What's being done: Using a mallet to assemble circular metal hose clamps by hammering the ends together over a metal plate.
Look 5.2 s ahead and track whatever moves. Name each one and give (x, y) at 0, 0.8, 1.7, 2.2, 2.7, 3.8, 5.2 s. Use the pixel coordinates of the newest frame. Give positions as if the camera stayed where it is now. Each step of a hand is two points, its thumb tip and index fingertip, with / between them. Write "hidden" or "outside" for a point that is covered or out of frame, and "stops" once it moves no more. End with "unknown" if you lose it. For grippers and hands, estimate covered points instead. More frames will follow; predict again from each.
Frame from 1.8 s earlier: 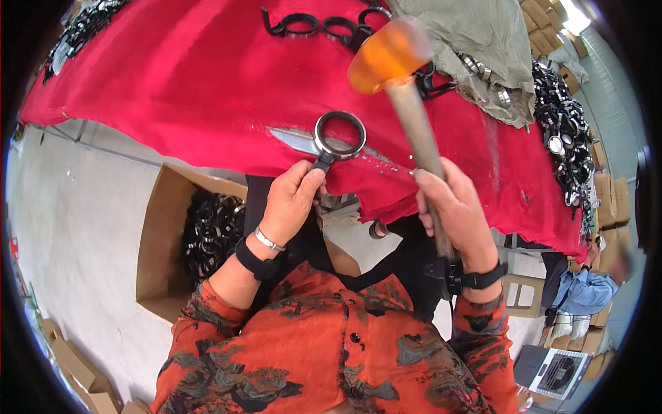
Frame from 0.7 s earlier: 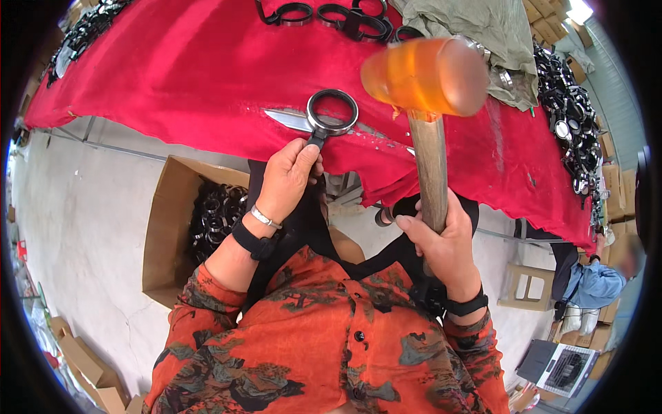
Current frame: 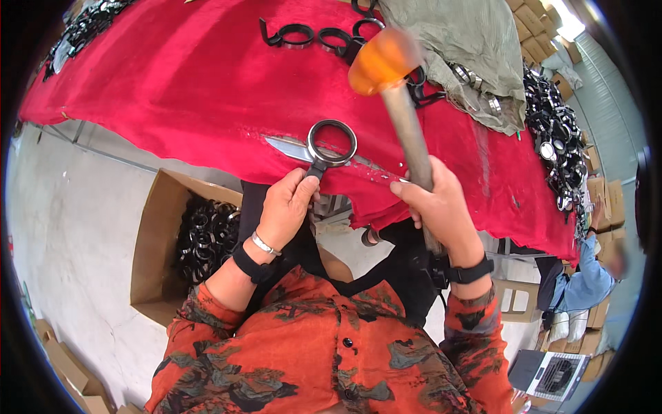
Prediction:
orange mallet with wooden handle: (401, 116) (391, 173) (412, 199) (417, 196) (422, 160) (378, 120) (323, 142)
black and silver ring clamp: (296, 35) (296, 35) (293, 33) (312, 78) (315, 137) (318, 137) (320, 133)
left hand: (314, 177)/(315, 190) (313, 173)/(314, 188) (272, 47)/(273, 36) (287, 109)/(279, 105) (291, 170)/(293, 178) (299, 173)/(297, 186) (305, 171)/(303, 184)
right hand: (394, 188)/(405, 179) (389, 240)/(403, 223) (393, 251)/(398, 244) (395, 247)/(400, 238) (399, 248)/(406, 229) (380, 177)/(395, 177) (349, 206)/(370, 188)

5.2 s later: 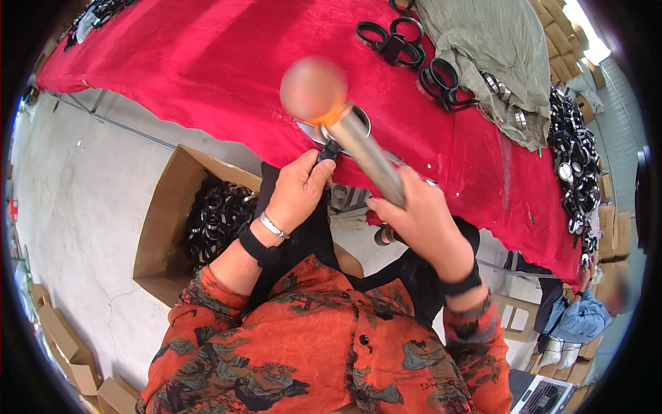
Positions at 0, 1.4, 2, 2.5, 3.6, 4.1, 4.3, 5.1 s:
orange mallet with wooden handle: (352, 135) (435, 164) (410, 194) (416, 192) (360, 165) (404, 113) (419, 108) (350, 130)
black and silver ring clamp: (349, 125) (279, 162) hidden hidden hidden hidden hidden hidden
black and silver ring clamp: (403, 53) (403, 53) (407, 52) (396, 87) (350, 126) (340, 127) (340, 126) (346, 125)
left hand: (329, 163)/(325, 176) (251, 195)/(254, 206) (387, 58)/(392, 55) (350, 70)/(337, 91) (320, 152)/(321, 170) (318, 156)/(316, 172) (316, 159)/(313, 177) (319, 158)/(318, 175)
right hand: (372, 202)/(394, 186) (418, 222)/(422, 223) (396, 249)/(400, 241) (401, 247)/(404, 242) (377, 233)/(399, 220) (401, 161)/(411, 175) (406, 175)/(412, 177) (368, 188)/(389, 174)

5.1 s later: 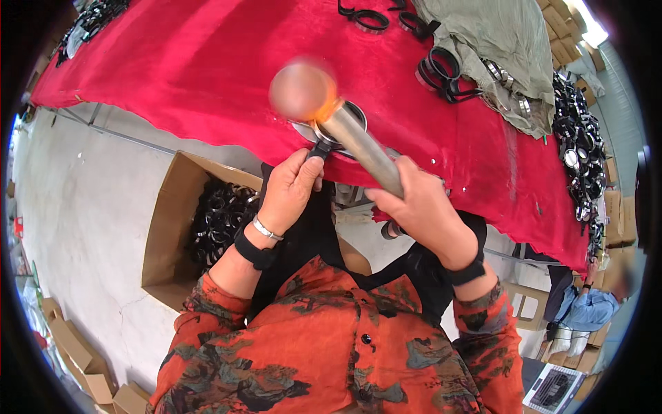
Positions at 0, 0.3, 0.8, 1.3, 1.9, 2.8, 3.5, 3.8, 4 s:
orange mallet with wooden handle: (346, 129) (359, 136) (405, 180) (438, 127) (374, 100) (417, 186) (412, 191) (418, 185) (421, 181)
black and silver ring clamp: (342, 123) (326, 137) (335, 127) (333, 124) (336, 125) (270, 176) hidden hidden hidden
black and silver ring clamp: (370, 21) (370, 21) (370, 21) (370, 21) (370, 21) (370, 21) (352, 20) (355, 49) (340, 89)
left hand: (316, 159)/(317, 177) (313, 161)/(316, 178) (310, 152)/(313, 170) (310, 158)/(315, 176) (318, 160)/(320, 179) (236, 194)/(239, 204) (335, 30)/(339, 14) (322, 74)/(326, 52) (316, 143)/(325, 120)
right hand: (368, 189)/(390, 172) (377, 215)/(400, 197) (399, 245)/(408, 236) (417, 206)/(421, 200) (379, 162)/(397, 166) (415, 238)/(412, 240) (412, 245)/(404, 241) (414, 239)/(407, 237) (414, 238)/(408, 234)

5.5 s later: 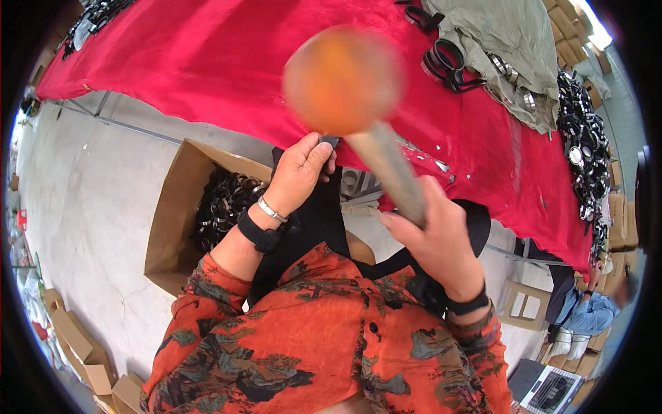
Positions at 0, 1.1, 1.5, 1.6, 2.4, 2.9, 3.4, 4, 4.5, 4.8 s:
orange mallet with wooden handle: (372, 140) (447, 119) (451, 170) (405, 177) (386, 84) (440, 125) (429, 165) (426, 171) (412, 164) (408, 164)
black and silver ring clamp: (329, 139) (346, 111) (350, 110) (352, 109) (349, 110) (347, 110) (254, 183) hidden hidden hidden
black and silver ring clamp: (448, 55) (448, 55) (448, 55) (448, 55) (448, 55) (448, 55) (448, 55) (464, 56) (297, 84) (324, 83)
left hand: (328, 145)/(332, 157) (323, 146)/(324, 159) (327, 145)/(330, 155) (330, 141)/(334, 151) (331, 151)/(332, 165) (326, 152)/(329, 162) (218, 175)/(220, 172) (452, 61)/(451, 58) (315, 126)/(328, 130) (312, 127)/(319, 134)
right hand: (383, 215)/(407, 199) (424, 191)/(427, 191) (411, 226)/(426, 216) (402, 226)/(420, 213) (400, 145)/(422, 143) (418, 202)/(425, 194) (424, 219)/(420, 218) (415, 226)/(410, 225) (404, 227)/(403, 212) (398, 229)/(401, 213)

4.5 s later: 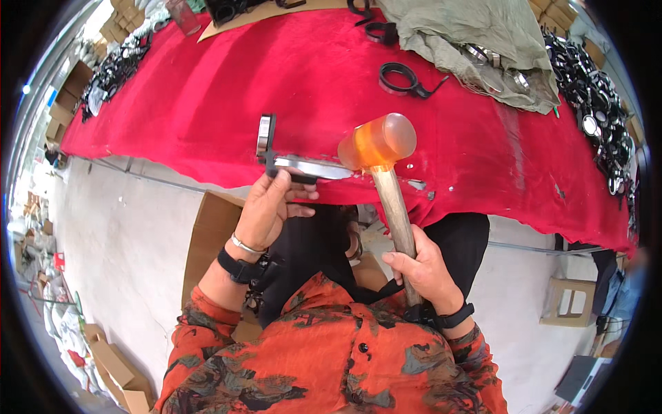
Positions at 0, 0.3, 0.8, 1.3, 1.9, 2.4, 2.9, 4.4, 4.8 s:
orange mallet with wooden handle: (389, 188) (384, 190) (423, 141) (368, 151) (347, 121) (385, 140) (420, 170) (378, 130) (357, 203)
black and silver ring clamp: (266, 138) (289, 130) (312, 143) (305, 150) (313, 148) (308, 150) (309, 146) (309, 147) (301, 145)
left hand: (286, 172)/(301, 173) (284, 174)/(293, 178) (302, 182)/(304, 193) (297, 187)/(304, 199) (299, 184)/(303, 196) (295, 184)/(300, 198) (300, 184)/(308, 193) (301, 185)/(308, 197) (290, 181)/(298, 194)
right hand: (386, 254)/(390, 237) (379, 256)/(386, 239) (396, 241)/(412, 226) (367, 253)/(386, 226) (359, 180)/(383, 178) (386, 191)/(400, 197) (385, 245)/(404, 236) (377, 196)/(392, 196) (365, 254)/(386, 242)

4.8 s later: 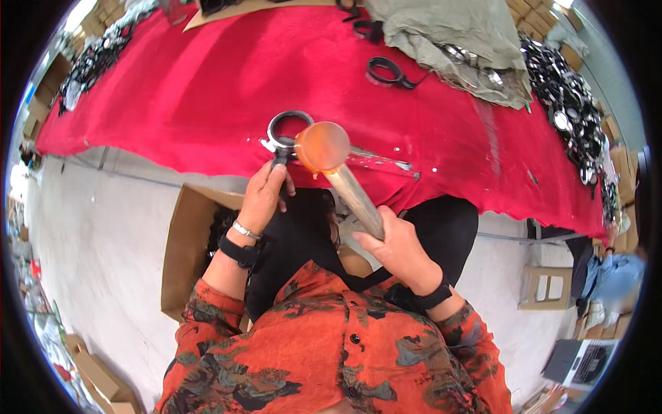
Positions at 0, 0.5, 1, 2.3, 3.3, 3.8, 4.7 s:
orange mallet with wooden handle: (346, 184) (413, 169) (413, 188) (295, 164) (382, 110) (359, 184) (324, 109)
black and silver ring clamp: (385, 71) (385, 71) (400, 77) (301, 132) (294, 133) (295, 131) (295, 137)
left hand: (279, 165)/(287, 179) (256, 145)/(250, 138) (391, 77)/(394, 71) (291, 163)/(293, 177) (285, 167)/(291, 180) (291, 164)/(296, 178) (294, 171)/(288, 185)
right hand: (357, 232)/(375, 221) (403, 216)/(404, 220) (406, 239)/(407, 237) (335, 209)/(359, 189) (377, 179)/(389, 186) (367, 224)/(386, 212) (338, 153)/(365, 154)

